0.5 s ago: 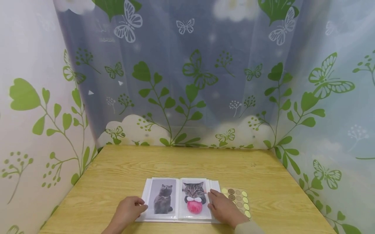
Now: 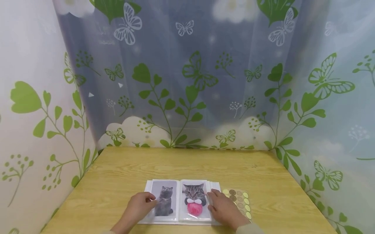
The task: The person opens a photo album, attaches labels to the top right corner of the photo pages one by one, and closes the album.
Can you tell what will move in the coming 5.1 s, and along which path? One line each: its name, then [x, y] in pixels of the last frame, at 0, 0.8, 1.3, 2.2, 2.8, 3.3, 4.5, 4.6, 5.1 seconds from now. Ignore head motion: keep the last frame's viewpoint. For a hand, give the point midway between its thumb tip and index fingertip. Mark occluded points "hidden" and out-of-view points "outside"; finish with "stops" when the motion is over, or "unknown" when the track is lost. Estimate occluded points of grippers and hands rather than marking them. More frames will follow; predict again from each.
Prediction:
sheet of round gold stickers: [240, 201] [240, 201] [240, 201] [237, 206] [238, 205] [238, 204] [232, 189] [232, 189] [229, 192]
round gold sticker: [233, 198] hidden hidden [233, 197] [233, 198] [233, 197] [230, 183] [230, 183] [226, 186]
left hand: [158, 196] [176, 187] [187, 188] [216, 191] [226, 197] [226, 202] [225, 184] [223, 183] [218, 181]
right hand: [207, 195] [215, 187] [226, 185] [242, 190] [244, 194] [243, 197] [235, 183] [235, 183] [231, 184]

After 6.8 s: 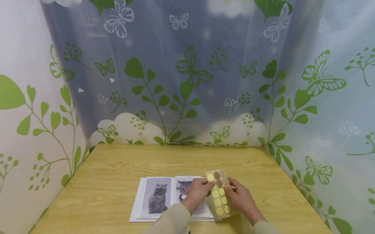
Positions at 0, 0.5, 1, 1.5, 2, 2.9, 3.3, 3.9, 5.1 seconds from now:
sheet of round gold stickers: [220, 194] [220, 196] [219, 198] [220, 199] [219, 198] [223, 197] [224, 197] [226, 200] [226, 196]
round gold sticker: [219, 184] [218, 184] [217, 184] [218, 184] [221, 185] [226, 183] [230, 183] [234, 182] [214, 185]
left hand: [213, 182] [213, 183] [215, 181] [215, 181] [214, 182] [214, 185] [214, 186] [213, 186] [192, 184]
right hand: [224, 178] [220, 179] [216, 181] [217, 182] [218, 181] [224, 179] [229, 179] [232, 178] [215, 180]

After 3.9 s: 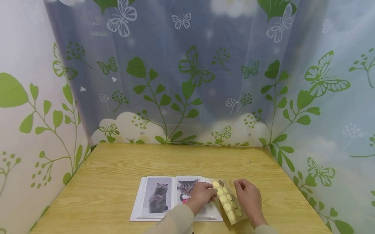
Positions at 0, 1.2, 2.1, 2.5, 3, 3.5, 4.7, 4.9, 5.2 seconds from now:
round gold sticker: [235, 183] [215, 185] [202, 182] [197, 181] [189, 180] [183, 178] [176, 176] stops
left hand: [214, 187] [193, 184] [167, 190] [164, 194] [159, 198] stops
right hand: [233, 179] [216, 180] [204, 178] [199, 176] [191, 175] [185, 174] [178, 171] stops

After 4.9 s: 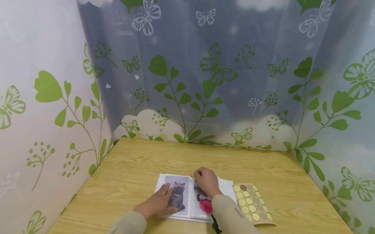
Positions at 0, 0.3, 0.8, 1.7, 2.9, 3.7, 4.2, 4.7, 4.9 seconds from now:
round gold sticker: [193, 175] [192, 175] [189, 176] [186, 179] hidden hidden hidden hidden hidden
right hand: [195, 171] [194, 171] [192, 171] [186, 175] [183, 183] stops

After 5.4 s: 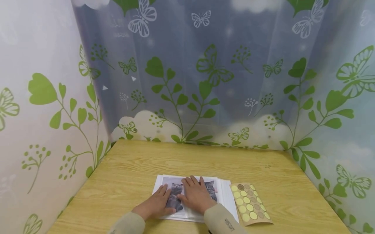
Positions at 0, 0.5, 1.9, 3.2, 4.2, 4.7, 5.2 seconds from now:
right hand: [181, 183] [180, 183] [179, 184] [183, 184] [200, 186] [218, 184] [240, 186]

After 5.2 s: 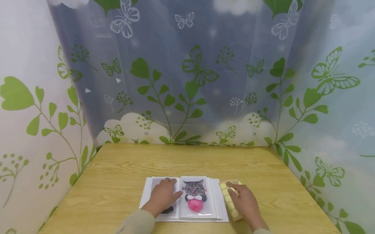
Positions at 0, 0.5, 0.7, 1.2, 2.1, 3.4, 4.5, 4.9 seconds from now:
sheet of round gold stickers: [233, 200] [233, 200] [233, 200] [233, 200] [238, 199] [236, 190] [234, 195] [235, 195]
left hand: [179, 183] [192, 183] [198, 185] [215, 187] [226, 193] [231, 189] [218, 180] [220, 182]
right hand: [228, 184] [246, 185] [248, 188] [248, 188] [246, 188] [239, 181] stops

